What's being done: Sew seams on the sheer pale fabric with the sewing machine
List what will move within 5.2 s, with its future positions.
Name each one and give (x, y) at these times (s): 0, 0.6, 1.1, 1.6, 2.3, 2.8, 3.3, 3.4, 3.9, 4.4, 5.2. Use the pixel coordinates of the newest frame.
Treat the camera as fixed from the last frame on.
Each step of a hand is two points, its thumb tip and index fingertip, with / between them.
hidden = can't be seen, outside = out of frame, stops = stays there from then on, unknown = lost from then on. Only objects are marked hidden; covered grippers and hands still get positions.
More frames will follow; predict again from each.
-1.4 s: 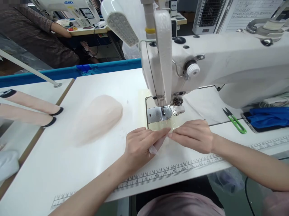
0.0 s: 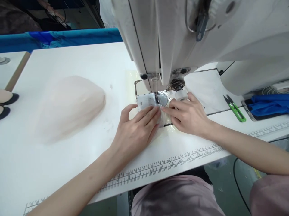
left hand: (158, 122)/(164, 114) (157, 123)/(162, 113) (159, 127)/(165, 117) (160, 128)/(168, 118) (160, 127)/(166, 117) (159, 127)/(166, 116) (157, 123)/(164, 111) (158, 122)/(165, 110) (158, 122)/(163, 108) (158, 119)/(161, 106) (158, 117)/(161, 105)
right hand: (173, 110)/(165, 110) (172, 112)/(166, 112) (170, 112)/(159, 106) (163, 109)/(163, 113) (163, 106)/(167, 107) (173, 109)/(162, 110) (171, 109)/(165, 110) (172, 109)/(165, 110) (173, 109)/(167, 111) (173, 108)/(166, 108) (172, 108)/(166, 107)

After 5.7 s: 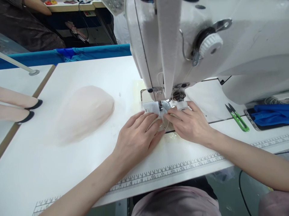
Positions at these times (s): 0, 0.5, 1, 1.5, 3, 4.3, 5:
sheer pale fabric piece: (163, 121) (160, 121) (160, 117) (162, 119) (162, 116) (162, 113) (157, 115)
left hand: (163, 132)/(163, 123) (148, 121)/(158, 121) (161, 119)/(159, 124) (159, 131)/(165, 124) (158, 128)/(164, 119) (157, 124)/(165, 114) (148, 118)/(159, 114)
right hand: (174, 117)/(166, 116) (170, 114)/(167, 115) (170, 113)/(168, 115) (171, 122)/(170, 125) (172, 115)/(166, 115) (175, 112)/(165, 110) (169, 124)/(159, 123)

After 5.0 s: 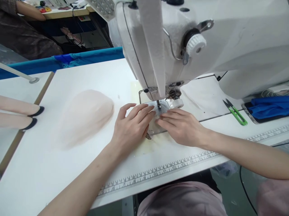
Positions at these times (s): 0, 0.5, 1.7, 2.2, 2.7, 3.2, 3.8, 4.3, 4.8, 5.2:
sheer pale fabric piece: (156, 114) (160, 115) (161, 112) (161, 114) (161, 115) (161, 114) (160, 112) (158, 110) stops
left hand: (147, 118)/(158, 113) (151, 119)/(159, 112) (151, 122)/(161, 113) (152, 125)/(164, 115) (153, 126)/(162, 117) (153, 125)/(162, 115) (149, 123)/(160, 112) (152, 118)/(159, 108) (152, 116)/(157, 105) (154, 118)/(156, 107)
right hand: (167, 122)/(158, 123) (173, 117)/(166, 114) (167, 116)/(166, 106) (174, 116)/(165, 117) (173, 119)/(165, 121) (173, 117)/(165, 118) (175, 116)/(165, 120) (172, 114)/(165, 115) (174, 112)/(163, 111) (175, 113)/(164, 112)

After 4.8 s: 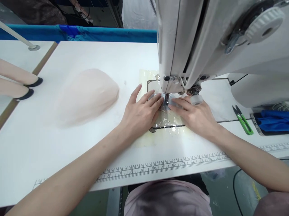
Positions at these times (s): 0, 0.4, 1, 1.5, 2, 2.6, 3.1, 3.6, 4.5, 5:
sheer pale fabric piece: (166, 103) (166, 104) (162, 129) (148, 148) (90, 174) (54, 92) (81, 97) (88, 97) stops
sheer pale fabric piece: (218, 100) (218, 100) (218, 100) (218, 100) (218, 100) (218, 100) (218, 100) (218, 100) (214, 96) outside
left hand: (158, 108)/(165, 98) (160, 111)/(165, 100) (158, 116)/(149, 126) outside (91, 150)/(97, 151) outside/(30, 44) (53, 67)/(65, 60) (88, 109)/(83, 90) (211, 115)/(218, 105) (211, 110)/(215, 97)
right hand: (181, 109)/(170, 106) (182, 110)/(170, 107) (174, 144)/(167, 129) (154, 126)/(137, 136) (91, 155)/(98, 148) (84, 85)/(54, 51) (109, 92)/(98, 75) (140, 113)/(126, 97) (229, 86)/(220, 89) outside

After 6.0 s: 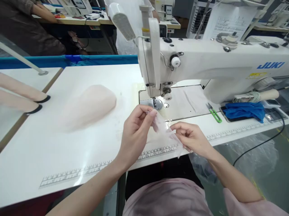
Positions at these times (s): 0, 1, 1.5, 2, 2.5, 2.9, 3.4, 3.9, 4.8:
sheer pale fabric piece: (165, 132) (155, 125) (154, 127) (155, 128) (154, 129) (154, 128) (155, 130) (155, 124) (160, 122)
left hand: (155, 111)/(155, 117) (153, 118)/(153, 111) (152, 118)/(149, 120) (152, 118)/(150, 120) (151, 117)/(150, 120) (153, 118)/(151, 118) (154, 120)/(158, 118) (153, 120)/(152, 112) (155, 125)/(160, 118)
right hand: (171, 135)/(168, 133) (158, 117)/(159, 117) (158, 117)/(156, 115) (158, 117)/(156, 115) (158, 117)/(156, 116) (157, 117)/(155, 119) (160, 124)/(161, 128) (159, 113)/(156, 116) (162, 114)/(162, 107)

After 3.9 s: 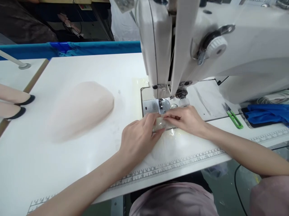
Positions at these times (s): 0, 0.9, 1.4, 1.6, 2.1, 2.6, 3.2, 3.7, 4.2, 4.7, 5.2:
sheer pale fabric piece: (163, 131) (168, 128) (167, 128) (167, 126) (167, 124) (166, 123) (166, 121) (166, 127) (165, 118) stops
left hand: (160, 126)/(159, 117) (164, 133)/(170, 125) (163, 129)/(168, 120) (162, 127)/(168, 116) (161, 125)/(165, 113) (161, 124)/(165, 112) (160, 121)/(164, 111) (158, 138)/(156, 137) (166, 123)/(166, 116) (162, 118)/(152, 131) (161, 133)/(168, 127)
right hand: (167, 117)/(164, 121) (172, 119)/(170, 109) (177, 114)/(166, 111) (176, 116)/(167, 111) (174, 114)/(168, 109) (174, 113)/(167, 108) (174, 112)/(167, 105) (179, 132)/(179, 136) (178, 114)/(171, 116) (174, 114)/(167, 114) (173, 125)/(171, 130)

